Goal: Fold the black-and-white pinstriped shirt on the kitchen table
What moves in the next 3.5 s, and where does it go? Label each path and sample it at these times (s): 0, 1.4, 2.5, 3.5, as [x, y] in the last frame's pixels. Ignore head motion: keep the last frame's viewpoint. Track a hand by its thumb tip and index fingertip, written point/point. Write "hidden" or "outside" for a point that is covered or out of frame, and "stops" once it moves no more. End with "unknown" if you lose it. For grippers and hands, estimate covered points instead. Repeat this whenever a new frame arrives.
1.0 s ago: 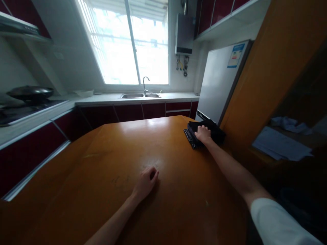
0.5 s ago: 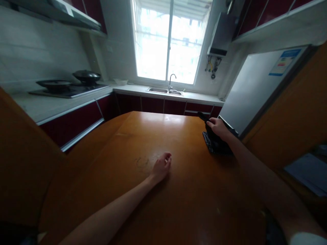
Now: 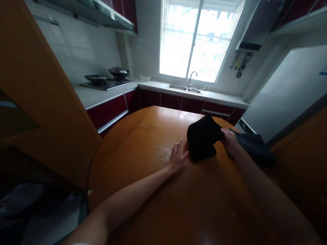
black garment with white label: [203, 137] [174, 160] [179, 157] [178, 154]
left hand: [187, 152]/[182, 140] [160, 129]/[163, 129] [158, 137]/[160, 135] [172, 155]/[171, 149]
right hand: [219, 129]/[220, 129] [216, 151]/[217, 148] stops

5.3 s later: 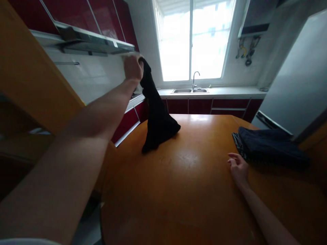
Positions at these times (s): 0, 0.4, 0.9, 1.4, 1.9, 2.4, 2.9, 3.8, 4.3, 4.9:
black garment with white label: hidden [148, 108] [154, 138] stops
navy blue garment: [271, 146] [271, 146] [271, 146] [269, 141] [194, 154] [188, 158] [186, 161] [178, 158] [168, 191] [170, 182]
right hand: [230, 158]/[229, 155] [227, 160]/[224, 156] [223, 161]/[219, 159] [253, 148]/[258, 144] [195, 162]/[194, 157] [218, 155]/[215, 154] [207, 162]/[205, 156] [211, 169]/[206, 167] [186, 217]/[187, 221] [186, 185]/[186, 174]

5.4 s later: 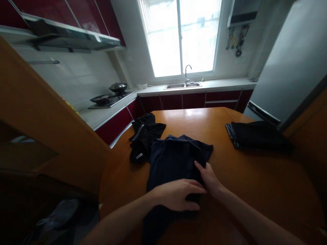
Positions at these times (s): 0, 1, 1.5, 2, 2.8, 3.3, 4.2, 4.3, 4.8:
navy blue garment: [174, 170] [157, 125] [149, 102] [164, 124] stops
plain black garment: [260, 135] [260, 135] [260, 135] [262, 132] [201, 160] [197, 163] [161, 80] [153, 87] [150, 137]
right hand: [194, 159]/[193, 161] [206, 148]/[196, 155] [200, 150]/[195, 156] [242, 135]/[244, 134] [210, 145]/[204, 146] [198, 157]/[200, 145] [219, 143]/[218, 141] [219, 144]/[218, 142] [217, 145]/[216, 145]

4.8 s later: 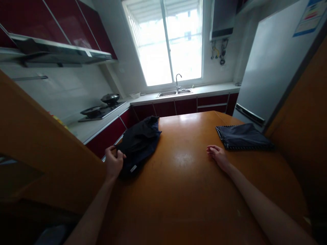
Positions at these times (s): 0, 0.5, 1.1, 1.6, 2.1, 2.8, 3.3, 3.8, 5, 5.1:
gray garment with white trim: [244, 135] [244, 135] [216, 150] [182, 170] [106, 95] [133, 143] [126, 128] [151, 148] hidden hidden
left hand: [120, 151]/[117, 147] [131, 162]/[130, 158] [174, 176]/[175, 164] [171, 156]/[171, 163] [137, 116]/[134, 121] [129, 148]/[125, 143] [118, 104]/[122, 106] [142, 124]/[142, 128] unknown
right hand: [209, 148]/[208, 147] [220, 141]/[219, 137] [199, 158]/[198, 161] [207, 147]/[204, 151] [203, 150]/[201, 154] [200, 155]/[198, 158] [199, 156]/[198, 158] stops

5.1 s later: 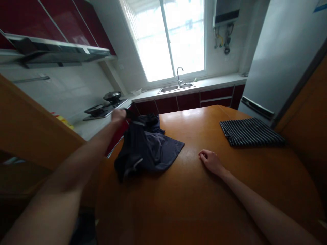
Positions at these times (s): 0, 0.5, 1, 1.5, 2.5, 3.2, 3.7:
gray garment with white trim: hidden [117, 94] [128, 140] stops
black-and-white pinstriped shirt: [250, 133] [250, 133] [250, 133] [250, 133] [186, 169] [193, 164] [185, 162]
right hand: [201, 155]/[198, 156] [200, 155]/[198, 157] [200, 156]/[198, 157] [206, 148]/[202, 147] [208, 144]/[208, 147] [228, 140]/[226, 140] [229, 140]/[227, 138]

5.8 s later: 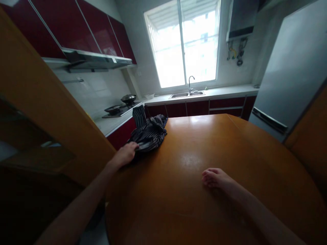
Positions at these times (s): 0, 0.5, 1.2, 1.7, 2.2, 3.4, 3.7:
black-and-white pinstriped shirt: [148, 131] [148, 140] [148, 140] [148, 140] [148, 140] [149, 139] [151, 140]
left hand: [138, 148]/[141, 145] [190, 173]/[193, 167] [191, 173]/[197, 167] [189, 179]/[196, 180] [190, 180]/[196, 181] [162, 155]/[164, 150] [167, 158]/[172, 155]
right hand: [203, 172]/[203, 176] [201, 171]/[196, 167] [199, 169]/[195, 161] [203, 171]/[195, 163] [202, 170]/[195, 164] [200, 171]/[197, 171] [200, 171]/[197, 172]

